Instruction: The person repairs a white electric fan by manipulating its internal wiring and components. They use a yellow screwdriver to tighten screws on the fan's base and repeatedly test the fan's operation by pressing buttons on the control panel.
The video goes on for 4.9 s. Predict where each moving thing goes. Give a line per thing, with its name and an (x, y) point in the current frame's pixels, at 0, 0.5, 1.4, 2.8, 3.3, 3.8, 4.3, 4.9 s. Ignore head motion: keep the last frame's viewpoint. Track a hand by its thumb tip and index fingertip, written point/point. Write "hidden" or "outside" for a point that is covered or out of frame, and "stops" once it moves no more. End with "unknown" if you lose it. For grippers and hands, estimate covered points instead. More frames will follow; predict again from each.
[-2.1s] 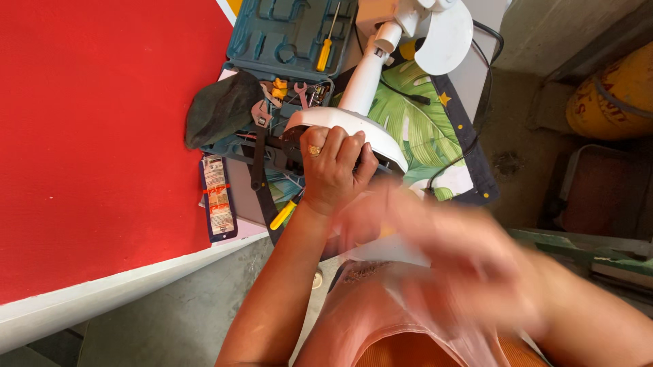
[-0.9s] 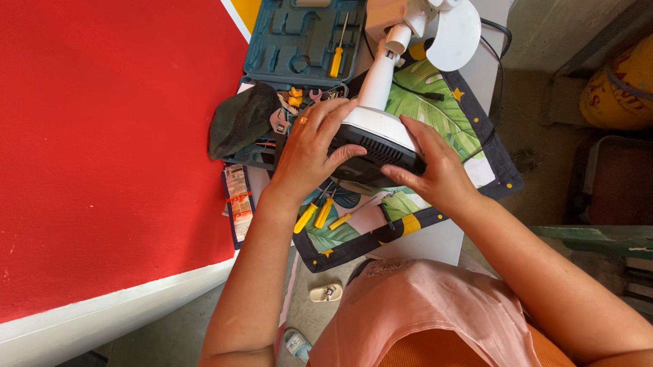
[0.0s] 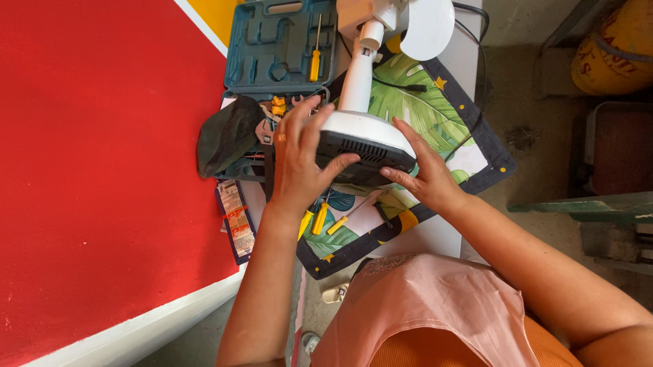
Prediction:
white electric fan: (358, 80) (355, 83) (354, 81) (358, 85) (357, 97) (358, 87) stops
black fan base cover: (359, 161) (350, 164) (341, 158) (350, 183) (353, 182) (355, 178) (359, 165) (351, 180)
left hand: (359, 158)/(331, 109) (375, 165)/(373, 130) (375, 164)/(382, 141) (382, 203)/(382, 194) (398, 207)/(384, 189) (385, 168)/(377, 147) (383, 157)/(370, 99) (400, 190)/(377, 189)
right hand: (383, 176)/(397, 121) (382, 175)/(392, 125) (393, 149)/(387, 126) (406, 123)/(404, 103) (395, 93)/(385, 86) (389, 99)/(385, 94) (387, 104)/(385, 91) (396, 101)/(388, 93)

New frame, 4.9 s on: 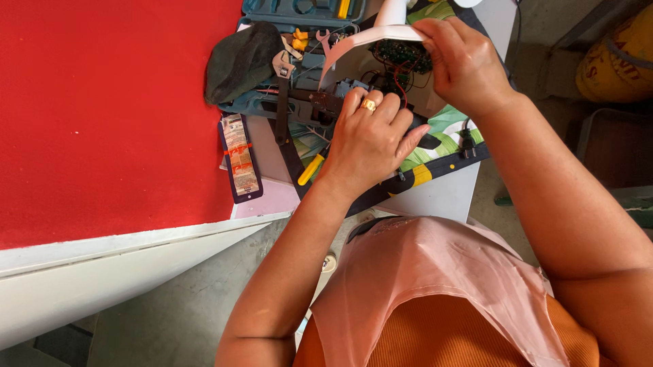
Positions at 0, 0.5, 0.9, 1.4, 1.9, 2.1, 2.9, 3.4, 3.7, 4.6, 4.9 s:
white electric fan: (391, 18) (378, 40) (375, 34) (380, 27) (381, 23) (380, 23) (384, 24) (391, 25) (390, 21) (382, 22) (380, 20)
black fan base cover: (372, 114) (364, 122) (367, 117) (364, 125) (362, 124) (361, 125) (370, 118) (380, 114) (375, 123) (369, 122) (359, 103)
left hand: (425, 129)/(399, 127) (413, 133)/(391, 134) (413, 109)/(394, 119) (408, 132)/(388, 140) (408, 131)/(388, 139) (404, 131)/(386, 142) (422, 133)/(400, 123) (399, 126)/(384, 98) (384, 145)/(376, 123) (381, 150)/(379, 125) (395, 122)/(376, 85)
right hand: (429, 41)/(423, 29) (430, 45)/(414, 31) (436, 37)/(414, 27) (436, 42)/(416, 26) (437, 49)/(414, 27) (435, 48)/(413, 27) (416, 83)/(402, 58) (403, 111)/(421, 58) (406, 112)/(421, 57) (422, 113)/(418, 83) (405, 86)/(400, 65)

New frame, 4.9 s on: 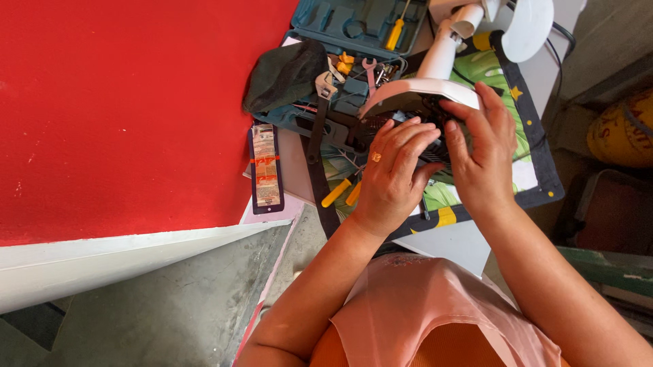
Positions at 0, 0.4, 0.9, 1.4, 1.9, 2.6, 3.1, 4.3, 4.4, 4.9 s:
white electric fan: (439, 59) (424, 50) (429, 49) (433, 35) (417, 40) (412, 38) (417, 29) (400, 34) stops
black fan base cover: (408, 141) (416, 142) (442, 144) (445, 134) (425, 127) (415, 137) (416, 137) (401, 139) (401, 139) (416, 135)
left hand: (439, 163)/(433, 129) (397, 153)/(372, 107) (410, 149)/(411, 111) (403, 146)/(415, 117) (426, 143)/(424, 106) (449, 147)/(428, 143) (428, 156)/(414, 153) (427, 159)/(411, 170) (426, 161)/(410, 168) (465, 171)/(432, 142)
right hand: (451, 127)/(450, 107) (484, 147)/(473, 104) (501, 170)/(504, 117) (458, 119)/(459, 84) (435, 105)/(430, 81) (424, 102)/(419, 73) (424, 98)/(420, 70) (429, 102)/(418, 71) stops

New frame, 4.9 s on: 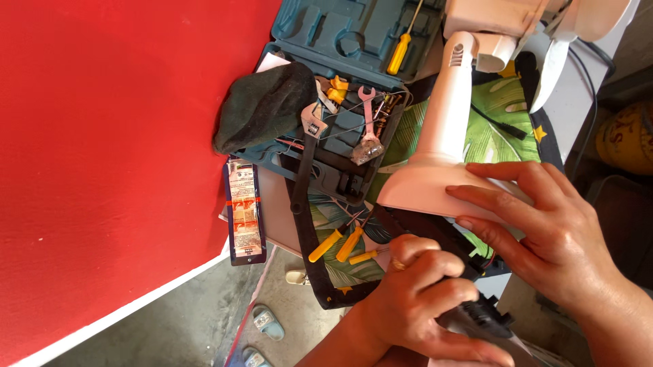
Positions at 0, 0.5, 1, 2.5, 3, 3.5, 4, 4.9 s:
white electric fan: (447, 114) (441, 115) (453, 119) (470, 129) (459, 117) (455, 110) (524, 80) (537, 101)
black fan base cover: (444, 265) (449, 255) (466, 264) (480, 270) (461, 240) (462, 227) (474, 226) (471, 224)
left hand: (501, 350)/(465, 296) (539, 315)/(500, 267) (434, 252)/(399, 209) (448, 274)/(417, 189) (430, 241)/(407, 180) (440, 245)/(419, 165) (480, 234)/(599, 207) (463, 249)/(513, 186)
right hand: (467, 224)/(458, 184) (474, 230)/(464, 188) (476, 236)/(475, 190) (509, 247)/(532, 206) (504, 277)/(532, 202) (515, 253)/(541, 195) (459, 233)/(506, 199) (502, 263)/(541, 199)

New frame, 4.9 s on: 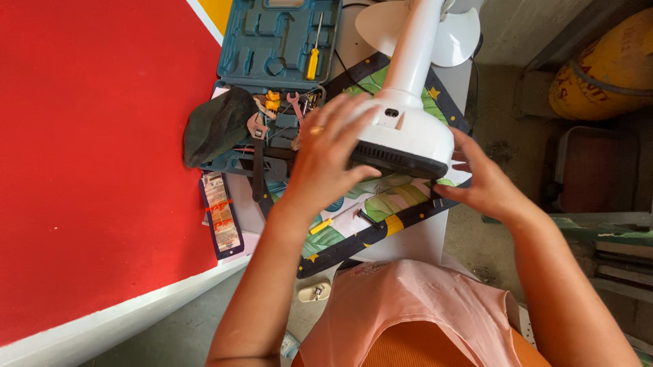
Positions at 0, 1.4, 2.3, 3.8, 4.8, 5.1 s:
yellow-handled screwdriver: hidden (288, 228) (312, 228) (388, 100) (371, 108) (414, 100)
adjustable wrench with black handle: (258, 156) (258, 156) (258, 156) (311, 117) (278, 67) (335, 115)
left hand: (377, 173)/(374, 107) (288, 226)/(281, 222) (328, 226)/(308, 218) (334, 135)/(325, 137) (293, 116)/(278, 77) (361, 150)/(340, 132)
right hand: (439, 191)/(447, 131) (375, 231)/(364, 216) (336, 233)/(317, 213) (370, 122)/(379, 100) (358, 122)/(366, 105) (392, 115)/(401, 98)

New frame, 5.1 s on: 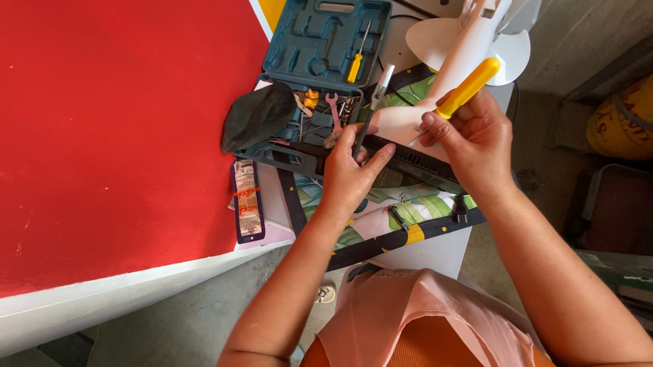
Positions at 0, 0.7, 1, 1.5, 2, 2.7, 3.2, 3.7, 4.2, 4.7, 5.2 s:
yellow-handled screwdriver: (455, 100) (439, 99) (420, 103) (402, 111) (405, 103) (400, 108) (395, 110) (404, 90) (403, 111) (399, 117) (420, 118)
adjustable wrench with black handle: (371, 112) (376, 124) (373, 121) (395, 85) (362, 69) (399, 84) (396, 85) (405, 115) (405, 84) (404, 91) (416, 99)
left hand: (393, 147)/(374, 129) (398, 158)/(377, 131) (390, 149)/(375, 119) (373, 113)/(405, 67) (336, 97)/(365, 48) (362, 100)/(402, 54) (369, 117)/(403, 77) (388, 132)/(413, 104) (373, 112)/(410, 74) (380, 120)/(413, 80) (388, 130)/(413, 92)
right hand: (429, 115)/(439, 101) (414, 114)/(425, 99) (397, 121)/(410, 107) (385, 128)/(397, 115) (386, 121)/(399, 111) (385, 121)/(399, 113) (383, 125)/(398, 117) (391, 123)/(400, 114) (386, 126)/(400, 119) (389, 130)/(404, 126) (401, 130)/(408, 122)

